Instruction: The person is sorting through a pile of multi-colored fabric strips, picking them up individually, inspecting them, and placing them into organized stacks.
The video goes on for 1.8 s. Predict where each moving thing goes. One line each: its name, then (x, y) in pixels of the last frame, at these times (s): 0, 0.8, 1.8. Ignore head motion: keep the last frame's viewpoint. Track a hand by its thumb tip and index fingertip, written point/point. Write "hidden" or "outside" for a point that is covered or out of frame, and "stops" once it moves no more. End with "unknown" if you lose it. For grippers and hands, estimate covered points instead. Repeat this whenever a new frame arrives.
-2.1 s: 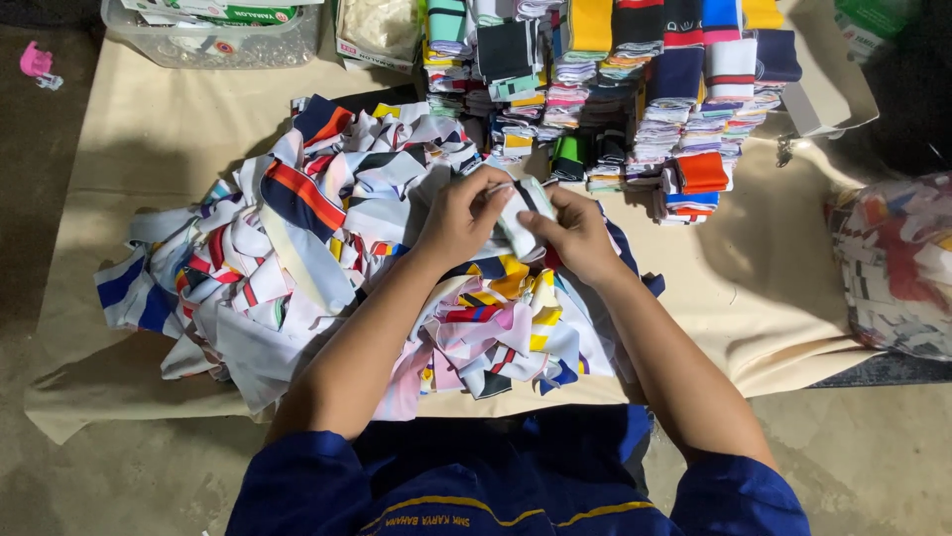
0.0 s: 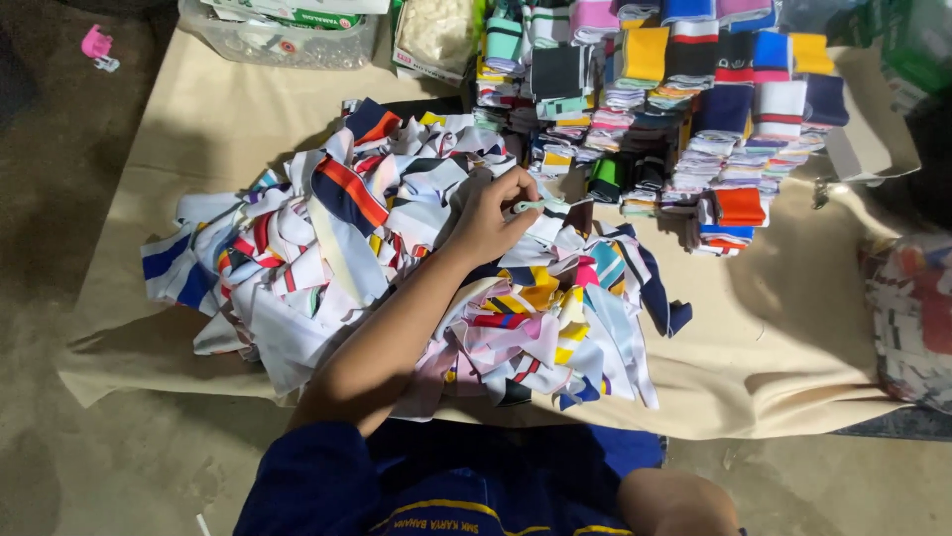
right hand: outside/(487, 534) (551, 218)/(555, 207) (553, 222)/(555, 209)

